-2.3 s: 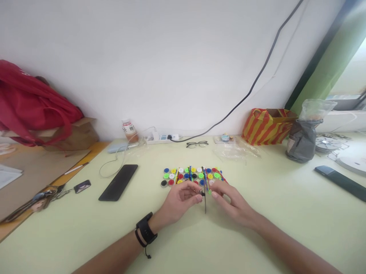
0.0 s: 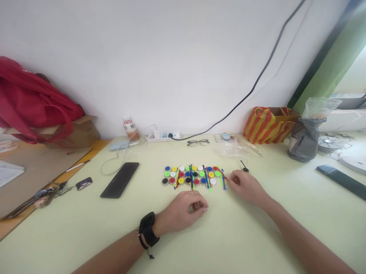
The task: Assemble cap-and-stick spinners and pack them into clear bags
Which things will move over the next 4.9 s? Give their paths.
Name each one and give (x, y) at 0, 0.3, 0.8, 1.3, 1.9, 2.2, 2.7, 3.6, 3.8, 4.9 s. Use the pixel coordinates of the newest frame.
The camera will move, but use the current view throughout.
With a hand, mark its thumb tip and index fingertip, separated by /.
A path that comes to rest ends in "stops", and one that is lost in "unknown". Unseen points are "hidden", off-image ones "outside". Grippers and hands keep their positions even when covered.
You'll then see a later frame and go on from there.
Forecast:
white plastic stick: (224, 175) (227, 175) (236, 167) (231, 170) (221, 180) (221, 181) (212, 189) (210, 188) (210, 188) (206, 195)
white round cap: (213, 181) (213, 181) (213, 181) (213, 181) (213, 181) (215, 183) (203, 196) (203, 191) (202, 192) (201, 194)
left hand: (206, 210)/(207, 212) (206, 210)/(207, 212) (206, 210)/(207, 212) (205, 210)/(207, 213) (205, 209)/(208, 210) (205, 202)/(207, 198) (206, 198)/(207, 193) (206, 195)/(208, 189) (207, 197)/(208, 191) (203, 198)/(204, 190)
right hand: (232, 182)/(234, 186) (233, 179)/(236, 184) (237, 170)/(235, 168) (240, 166)/(237, 164) (220, 184)/(213, 184) (220, 184)/(218, 186) (213, 194)/(205, 194) (213, 187)/(213, 187) (212, 188)/(213, 188) (213, 191)/(211, 188)

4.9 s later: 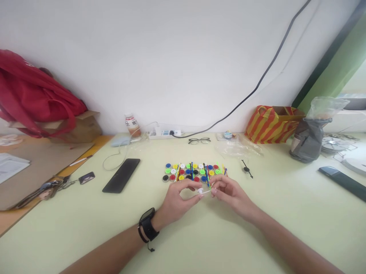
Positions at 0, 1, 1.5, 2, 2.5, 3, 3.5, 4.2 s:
white plastic stick: (206, 193) (207, 197) (205, 193) (204, 197) (212, 195) hidden hidden (242, 171)
white round cap: (201, 191) (204, 192) (203, 190) (204, 193) (210, 191) hidden hidden (241, 171)
left hand: (203, 195)/(203, 187) (206, 197)/(206, 190) (203, 194)/(202, 187) (205, 198)/(204, 191) (207, 202)/(207, 190) (203, 194)/(204, 191) (163, 168)/(159, 160) (133, 170)/(124, 164)
right hand: (212, 188)/(210, 185) (214, 186)/(210, 178) (214, 191)/(218, 167) (207, 195)/(211, 201) (213, 189)/(218, 198) (240, 173)/(242, 177) (240, 166)/(245, 171) (236, 169)/(235, 172)

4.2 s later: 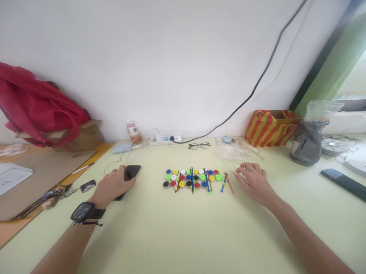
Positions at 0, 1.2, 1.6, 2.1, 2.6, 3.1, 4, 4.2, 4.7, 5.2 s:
black smartphone: (125, 180) (119, 175) (123, 173) (122, 178) (126, 180) (127, 178) (125, 180) (126, 180) (128, 173) (137, 186)
left hand: (135, 177)/(126, 171) (127, 177)/(124, 170) (125, 181)/(128, 169) (123, 165)/(127, 169) (133, 175)/(125, 175) (133, 180)/(125, 179) (126, 183)/(120, 171) (131, 182)/(119, 171) (134, 179)/(127, 171) (134, 174)/(140, 165)
right hand: (237, 175)/(236, 177) (236, 175)/(235, 179) (236, 175)/(235, 180) (235, 177)/(234, 180) (235, 177)/(233, 181) (230, 183)/(227, 183) (230, 182)/(230, 186) stops

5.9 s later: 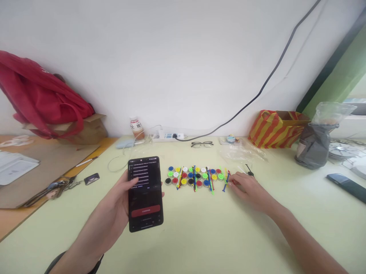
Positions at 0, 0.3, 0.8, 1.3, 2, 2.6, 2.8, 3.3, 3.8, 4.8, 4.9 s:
black smartphone: (145, 194) (145, 195) (145, 196) (145, 198) (129, 184) (127, 179) (128, 178) (126, 181) stops
red plastic stick: (233, 183) (233, 183) (233, 183) (233, 183) (233, 183) (233, 183) (233, 183) (234, 179) (227, 168) (218, 162) (218, 162)
left hand: (142, 177)/(144, 164) (140, 173)/(146, 167) (144, 177)/(146, 166) (149, 181)/(148, 169) (139, 170)/(138, 169) (140, 170)/(131, 172) (138, 175)/(128, 175) (197, 199)/(198, 194) (207, 205)/(208, 208) stops
right hand: (232, 184)/(232, 189) (231, 183)/(232, 188) (231, 184)/(231, 189) (231, 185)/(231, 189) (232, 185)/(231, 189) (232, 185)/(231, 188) (232, 185)/(230, 188) (238, 182)/(234, 184) (235, 172)/(233, 177) (219, 171)/(221, 172) (220, 171)/(221, 172)

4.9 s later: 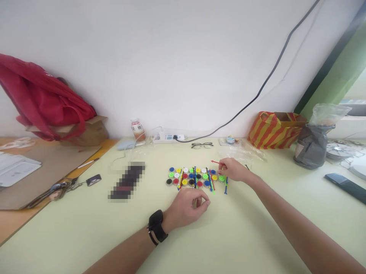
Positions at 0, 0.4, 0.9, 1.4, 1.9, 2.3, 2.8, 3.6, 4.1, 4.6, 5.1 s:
red plastic stick: (218, 162) (219, 160) (219, 164) (205, 194) (213, 190) (206, 191) (205, 193) (202, 190) (200, 196) (208, 201) (205, 191)
red round cap: (218, 172) (218, 172) (220, 170) (202, 194) (201, 188) (202, 189) (201, 190) (199, 184) (201, 192) (208, 194) (203, 186)
left hand: (208, 204)/(207, 207) (207, 202)/(207, 205) (207, 201)/(206, 205) (209, 201)/(208, 194) (206, 194)/(205, 188) (208, 201)/(208, 190) (208, 197)/(210, 193) (204, 193)/(203, 181) (201, 197)/(204, 195) (208, 198)/(209, 196) (203, 188)/(203, 184)
right hand: (220, 171)/(222, 173) (223, 166)/(223, 169) (220, 170)/(222, 172) (210, 197)/(206, 200) (217, 183)/(216, 191) (210, 192)/(208, 193) (207, 195)/(210, 194) (207, 194)/(203, 187) (210, 187)/(207, 186) (214, 183)/(210, 178) (217, 188)/(217, 206)

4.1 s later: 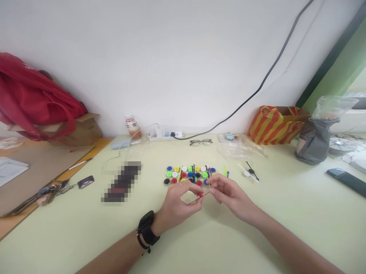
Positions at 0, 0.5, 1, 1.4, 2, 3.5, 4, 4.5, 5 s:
red plastic stick: (200, 197) (209, 203) (205, 192) (204, 194) (205, 186) (206, 188) (208, 197) (221, 176) (239, 175)
red round cap: (201, 195) (208, 197) (203, 188) (205, 190) (203, 186) (204, 188) (206, 190) (220, 178) hidden
left hand: (201, 198)/(204, 196) (208, 200)/(209, 197) (202, 188)/(202, 184) (203, 189)/(204, 187) (203, 190)/(201, 184) (204, 193)/(202, 186) (205, 194)/(203, 189) (207, 195)/(207, 187) (206, 197)/(206, 199)
right hand: (211, 188)/(207, 186) (214, 183)/(210, 177) (217, 189)/(218, 208) (208, 192)/(207, 185) (215, 185)/(215, 199) (218, 188)/(221, 203) (209, 194)/(209, 193) (221, 180)/(225, 188) (243, 179)/(246, 186)

